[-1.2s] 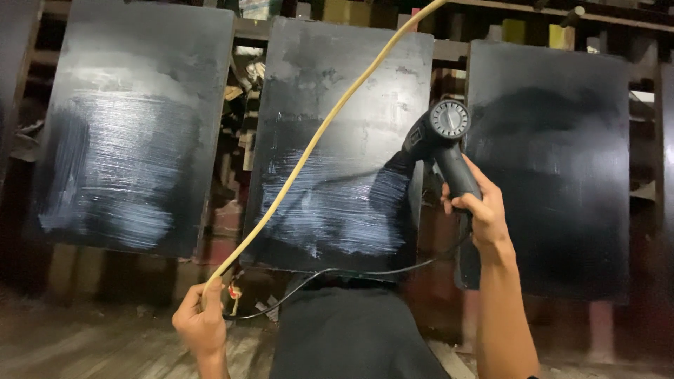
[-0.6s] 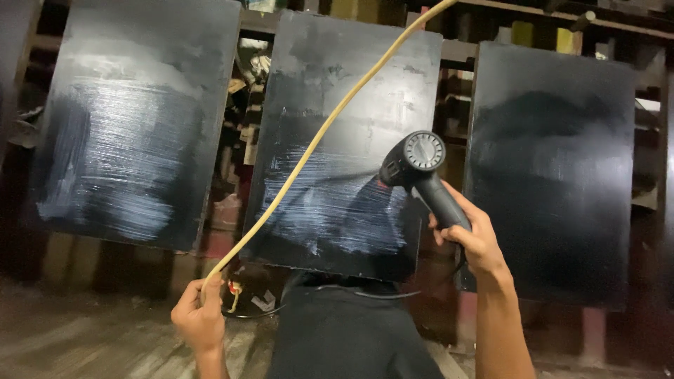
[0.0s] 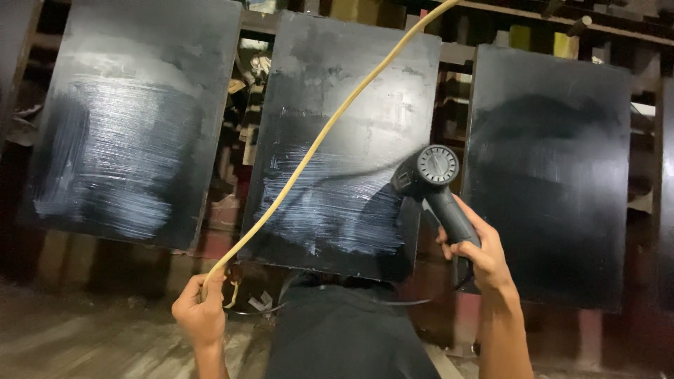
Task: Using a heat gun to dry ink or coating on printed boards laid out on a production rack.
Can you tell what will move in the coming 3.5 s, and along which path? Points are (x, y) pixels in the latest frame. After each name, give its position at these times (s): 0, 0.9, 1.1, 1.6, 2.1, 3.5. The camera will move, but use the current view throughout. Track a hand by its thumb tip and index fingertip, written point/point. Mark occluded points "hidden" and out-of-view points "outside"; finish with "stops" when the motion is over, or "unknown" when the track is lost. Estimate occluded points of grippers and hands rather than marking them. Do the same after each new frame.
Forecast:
black heat gun: (433, 186) (397, 173) (382, 162) (314, 148) (336, 144) (284, 199)
yellow extension cord: (325, 131) (323, 133) (324, 133) (316, 118) (282, 111) (262, 133)
left hand: (218, 271)/(223, 281) (213, 274)/(217, 287) (210, 278)/(214, 289) (167, 279)/(174, 285) (121, 250)/(124, 263) (98, 242)/(100, 250)
right hand: (449, 247)/(446, 191) (419, 233)/(411, 179) (404, 220)/(397, 167) (337, 201)/(330, 150) (337, 203)/(350, 154) (283, 265)/(301, 208)

